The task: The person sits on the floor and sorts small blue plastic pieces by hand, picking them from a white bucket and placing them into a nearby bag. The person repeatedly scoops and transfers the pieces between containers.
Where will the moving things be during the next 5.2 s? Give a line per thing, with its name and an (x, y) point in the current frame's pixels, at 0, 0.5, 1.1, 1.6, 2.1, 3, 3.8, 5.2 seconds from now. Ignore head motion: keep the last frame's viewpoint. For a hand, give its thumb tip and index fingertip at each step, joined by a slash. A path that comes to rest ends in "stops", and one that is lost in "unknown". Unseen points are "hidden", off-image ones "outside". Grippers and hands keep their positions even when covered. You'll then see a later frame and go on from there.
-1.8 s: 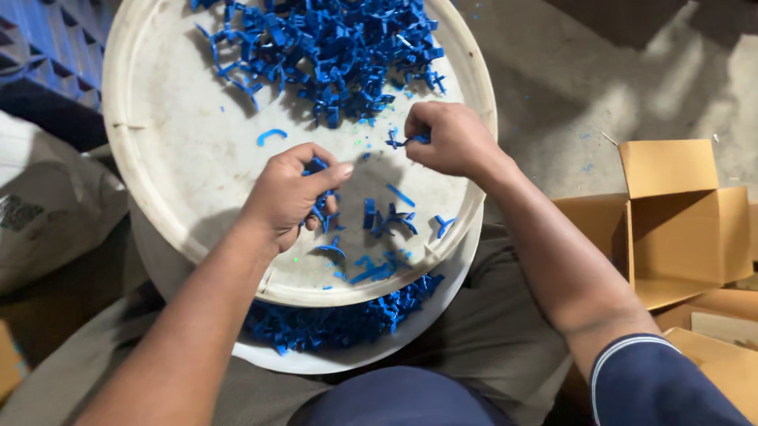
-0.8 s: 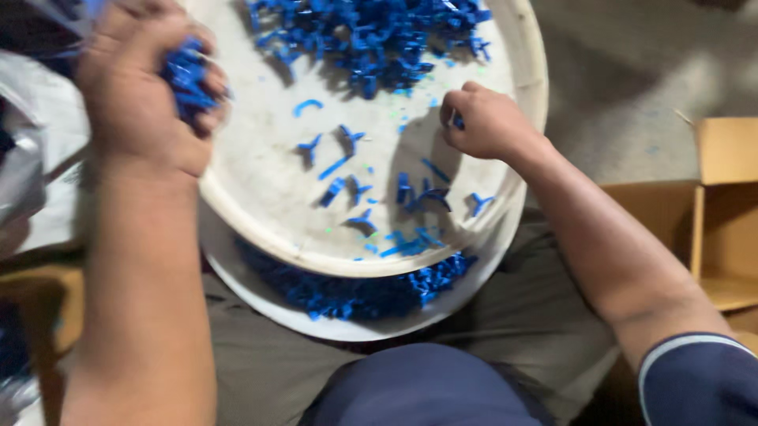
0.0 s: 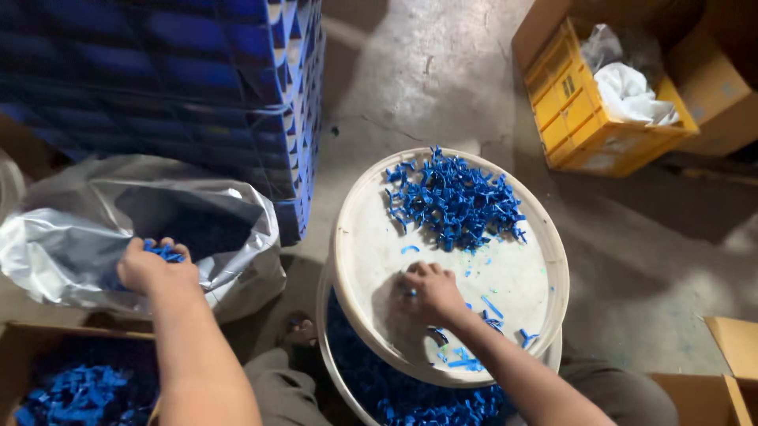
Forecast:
handful of blue plastic pieces: (165, 251) (150, 264) hidden hidden hidden hidden hidden hidden
left hand: (136, 238)/(146, 242) (88, 242)/(103, 231) (389, 281)/(377, 260) (423, 337)/(418, 312) (443, 330)/(443, 308) (395, 288)/(384, 292) (390, 310)/(379, 280) (402, 296)/(411, 302)
right hand: (400, 307)/(402, 283) (445, 325)/(452, 304) (454, 301)/(459, 298) (485, 373)/(472, 361) (464, 342)/(467, 305) (406, 272)/(419, 233) (424, 324)/(420, 308) (418, 317)/(412, 308)

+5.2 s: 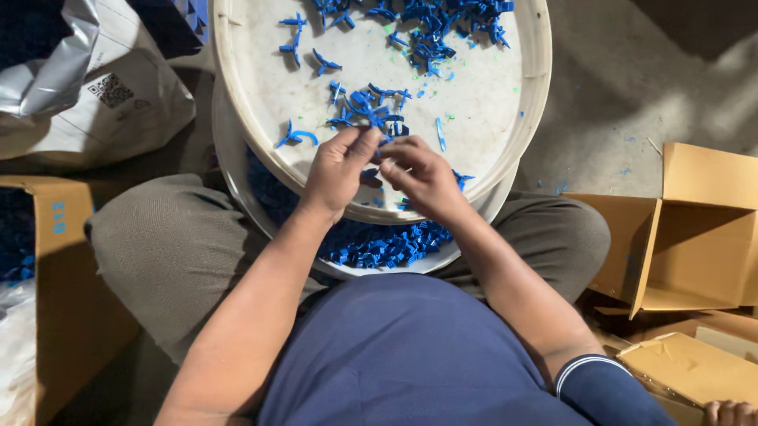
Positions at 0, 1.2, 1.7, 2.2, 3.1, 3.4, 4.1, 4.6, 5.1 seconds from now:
handful of blue plastic pieces: hidden (346, 156) (368, 168) (365, 170) (341, 173) (338, 173) (343, 170) (344, 172) hidden
left hand: (367, 135)/(380, 142) (328, 110)/(348, 112) (389, 173)/(371, 167) (374, 142)/(377, 136) (349, 128)/(349, 139) (344, 126)/(341, 135) (353, 127)/(353, 133) (350, 126)/(347, 134) (396, 157)/(391, 168)
right hand: (388, 163)/(381, 151) (411, 109)/(423, 101) (414, 163)/(415, 161) (383, 167)/(383, 152) (404, 137)/(412, 128) (462, 132)/(474, 113) (415, 121)/(422, 101) (397, 137)/(401, 126) (396, 158)/(399, 161)

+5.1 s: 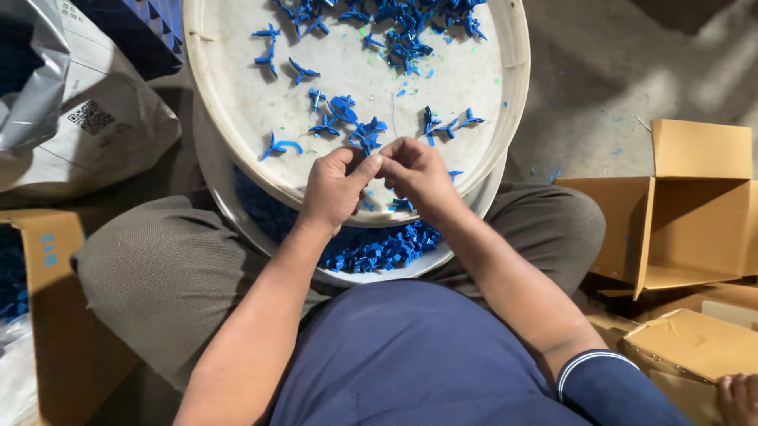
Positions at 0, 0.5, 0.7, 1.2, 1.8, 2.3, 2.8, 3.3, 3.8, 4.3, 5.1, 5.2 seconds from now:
handful of blue plastic pieces: hidden hidden hidden (319, 167) (360, 168) (350, 173) (311, 169) (308, 158) (319, 161) stops
left hand: (377, 158)/(373, 170) (385, 176)/(378, 195) (386, 163)/(380, 191) (320, 133)/(319, 131) (385, 173)/(365, 163) (356, 148)/(361, 162) (305, 129)/(304, 129) (285, 120)/(302, 131) (282, 116)/(313, 120) (318, 124)/(320, 130) (309, 118)/(315, 130) (304, 116)/(312, 129)
right hand: (378, 160)/(381, 162) (397, 185)/(402, 186) (404, 184)/(406, 183) (351, 120)/(335, 103) (373, 138)/(384, 126) (423, 134)/(431, 125) (413, 94)/(418, 85) (335, 96)/(340, 89) (344, 123)/(345, 108) (387, 128)/(374, 122) (386, 151)/(377, 138) (380, 156)/(373, 141)

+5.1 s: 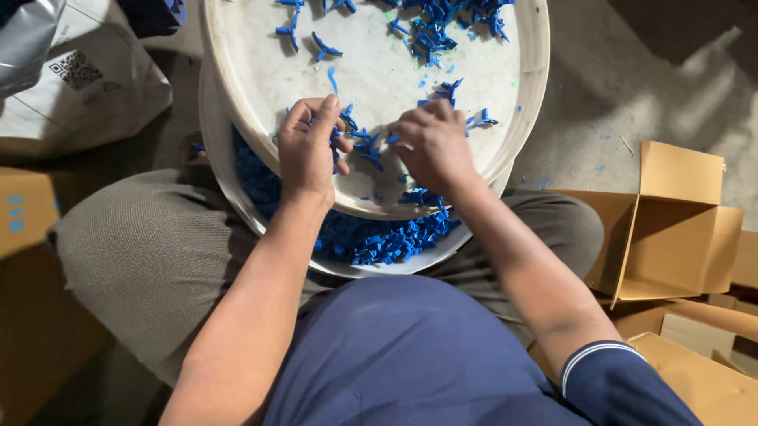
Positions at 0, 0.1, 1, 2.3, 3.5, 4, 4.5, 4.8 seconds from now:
handful of blue plastic pieces: (335, 144) (335, 141) (330, 136) (247, 82) hidden hidden hidden hidden
left hand: (332, 99)/(335, 112) (329, 96)/(333, 110) (315, 89)/(329, 108) (211, 11)/(222, 16) (361, 49)/(361, 42) unknown
right hand: (400, 144)/(393, 130) (393, 148)/(388, 132) (378, 117)/(382, 106) (436, 131)/(443, 105) (375, 118)/(375, 108) (321, 141)/(318, 134) (404, 177)/(395, 171) (466, 157)/(456, 135)

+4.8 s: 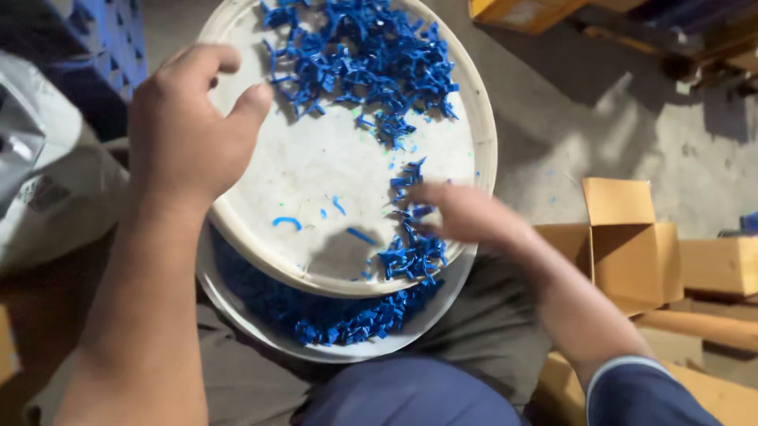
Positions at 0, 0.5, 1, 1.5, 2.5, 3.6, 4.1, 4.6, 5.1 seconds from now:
handful of blue plastic pieces: hidden hidden hidden hidden hidden (253, 135) (292, 156) hidden hidden
left hand: (271, 95)/(245, 62) (297, 133)/(285, 105) (314, 192)/(306, 178) (301, 211)/(291, 215) (289, 209)/(299, 203) (261, 112)/(264, 111) (312, 115)/(308, 124) (254, 115)/(241, 107) (283, 154)/(273, 148)
right hand: (423, 219)/(410, 200) (369, 178)/(364, 167) (351, 200)/(355, 188) (360, 203)/(367, 199) (355, 148)/(353, 140) (315, 157)/(310, 144) (381, 147)/(384, 124) (425, 187)/(426, 174) (397, 208)/(396, 185)

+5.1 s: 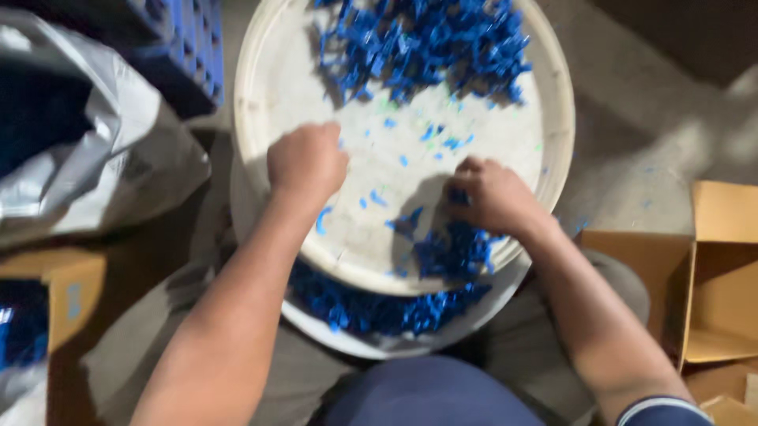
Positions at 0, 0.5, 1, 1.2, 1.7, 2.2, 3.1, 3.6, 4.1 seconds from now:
handful of blue plastic pieces: hidden hidden (316, 131) (323, 145) (345, 204) (369, 188) (313, 167) (285, 144) (290, 130)
left hand: (342, 155)/(334, 148) (330, 167)/(331, 157) (336, 94)/(321, 85) (346, 111)/(330, 104) (361, 170)/(358, 173) (384, 190)/(391, 199) (276, 116)/(319, 137) (293, 108)/(283, 100) (325, 115)/(321, 124)
right hand: (448, 215)/(449, 191) (394, 118)/(395, 69) (422, 188)/(407, 155) (436, 166)/(429, 146) (389, 188)/(397, 177) (408, 175)/(406, 153) (413, 193)/(413, 176) (348, 198)/(361, 174) (395, 189)/(387, 183)

